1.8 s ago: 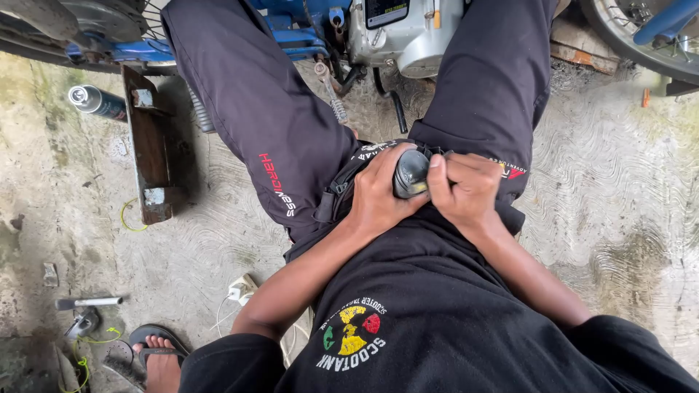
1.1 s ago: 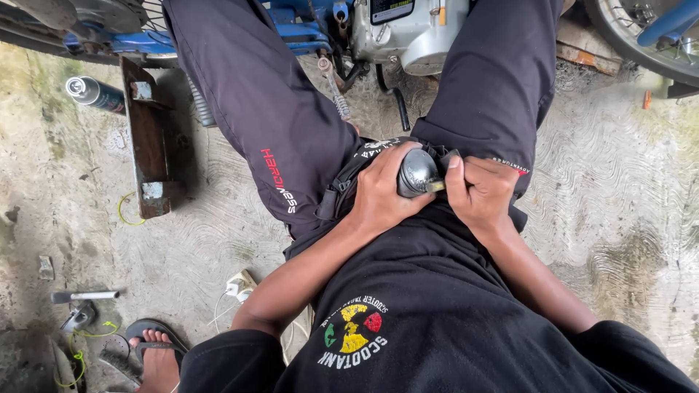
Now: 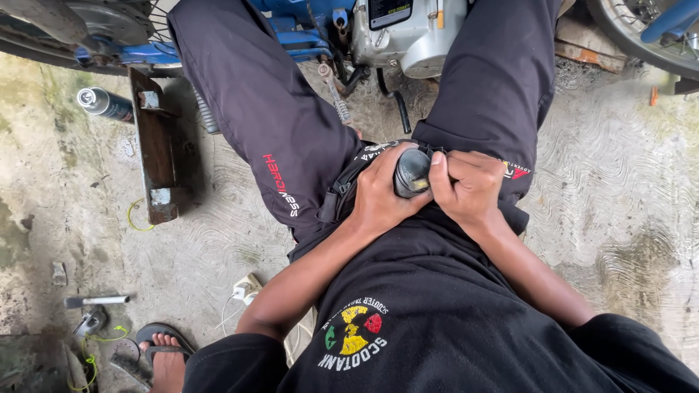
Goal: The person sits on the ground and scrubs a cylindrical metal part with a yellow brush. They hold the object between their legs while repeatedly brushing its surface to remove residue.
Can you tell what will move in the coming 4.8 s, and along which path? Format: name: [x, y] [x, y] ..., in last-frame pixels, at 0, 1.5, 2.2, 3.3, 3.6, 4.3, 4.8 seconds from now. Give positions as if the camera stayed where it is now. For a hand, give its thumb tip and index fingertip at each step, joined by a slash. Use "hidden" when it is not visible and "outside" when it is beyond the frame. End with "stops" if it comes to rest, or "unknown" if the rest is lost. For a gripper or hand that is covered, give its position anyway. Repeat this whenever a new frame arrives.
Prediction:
yellow-handled wire brush: [421, 184] [432, 189] [433, 188] [439, 190] [440, 191] [441, 195] [444, 190]
left hand: [435, 184]/[415, 143] [435, 189]/[415, 148] [433, 188]/[412, 145] [436, 195]/[423, 149] [434, 196]/[427, 151] [433, 200]/[432, 156] [435, 199]/[432, 155]
right hand: [442, 148]/[449, 190] [447, 151]/[457, 192] [449, 150]/[464, 193] [451, 149]/[466, 189] stops

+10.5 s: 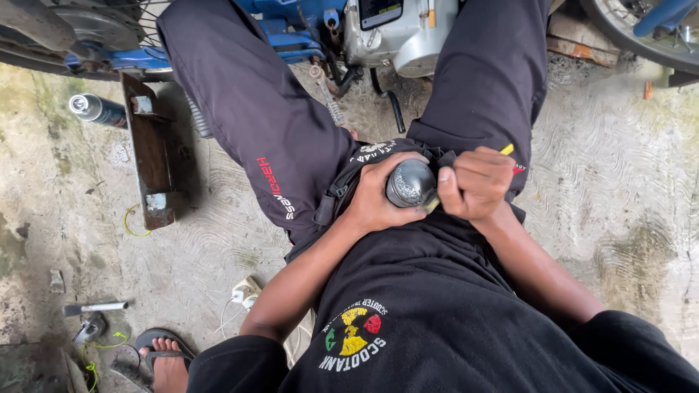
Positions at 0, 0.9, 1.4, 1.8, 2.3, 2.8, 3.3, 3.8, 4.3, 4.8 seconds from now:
yellow-handled wire brush: [433, 203] [426, 206] [436, 193] [426, 208] [430, 202] [435, 191] [438, 190] [432, 204] stops

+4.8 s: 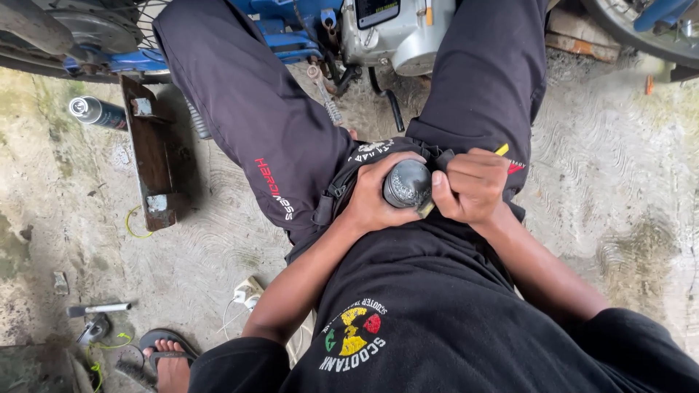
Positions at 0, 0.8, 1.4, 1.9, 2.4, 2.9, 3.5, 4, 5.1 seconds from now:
yellow-handled wire brush: [427, 207] [428, 209] [427, 209] [429, 207] [433, 198] [437, 184] [432, 201] [433, 200] [463, 173]
right hand: [440, 165]/[455, 197] [435, 167]/[457, 198] [434, 167]/[457, 198] [438, 164]/[459, 196] [442, 159]/[463, 190] [448, 147]/[466, 180] [442, 161]/[460, 193] [442, 161]/[459, 192] [477, 133]/[490, 180]

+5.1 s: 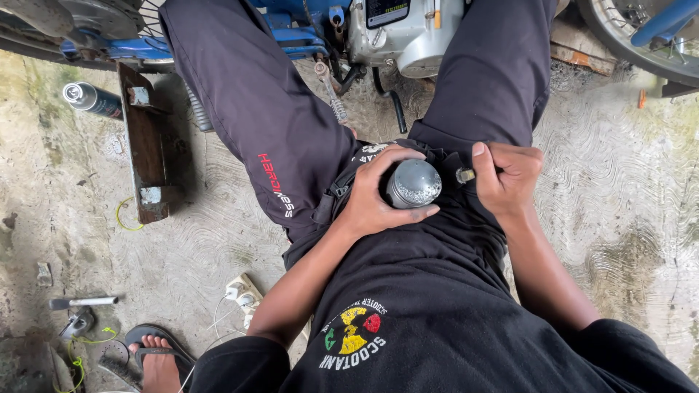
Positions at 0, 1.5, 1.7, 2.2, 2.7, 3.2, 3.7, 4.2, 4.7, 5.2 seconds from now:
yellow-handled wire brush: [466, 176] [436, 189] [417, 196] [433, 189] [436, 189] [419, 190] [427, 188] [441, 186] [437, 186] [433, 182]
right hand: [482, 137]/[493, 184] [462, 154]/[475, 197] [434, 160]/[457, 200] [457, 157]/[472, 198] [456, 159]/[474, 200] [438, 157]/[454, 197] [445, 158]/[459, 199] [461, 158]/[477, 199] [458, 156]/[473, 200] [457, 147]/[470, 191]

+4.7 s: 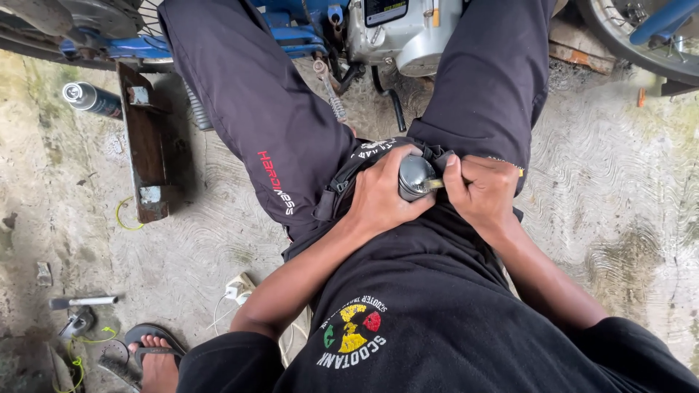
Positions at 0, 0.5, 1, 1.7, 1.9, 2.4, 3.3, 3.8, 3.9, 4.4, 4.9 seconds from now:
cylindrical metal part: [415, 177] [409, 180] [411, 187] [407, 187] [410, 188] [405, 193] [408, 188] stops
yellow-handled wire brush: [436, 183] [432, 180] [432, 171] [434, 189] [437, 189] [432, 202] [434, 197] [433, 195] [429, 207] [432, 202] [434, 193]
left hand: [433, 194]/[418, 150] [435, 196]/[415, 153] [433, 203]/[424, 160] [428, 206]/[428, 163] [429, 210]/[433, 170] [426, 214]/[430, 186] [428, 210]/[431, 177] [426, 207]/[430, 177] [424, 214]/[428, 178] [428, 214]/[431, 180] [429, 210]/[431, 178]
right hand: [456, 154]/[472, 197] [455, 145]/[469, 189] [454, 138]/[469, 184] [447, 150]/[466, 192] [446, 151]/[470, 188] [439, 161]/[465, 196] [439, 156]/[468, 189] [438, 156]/[464, 187] [431, 167]/[462, 198] [437, 160]/[464, 197] [438, 157]/[468, 190]

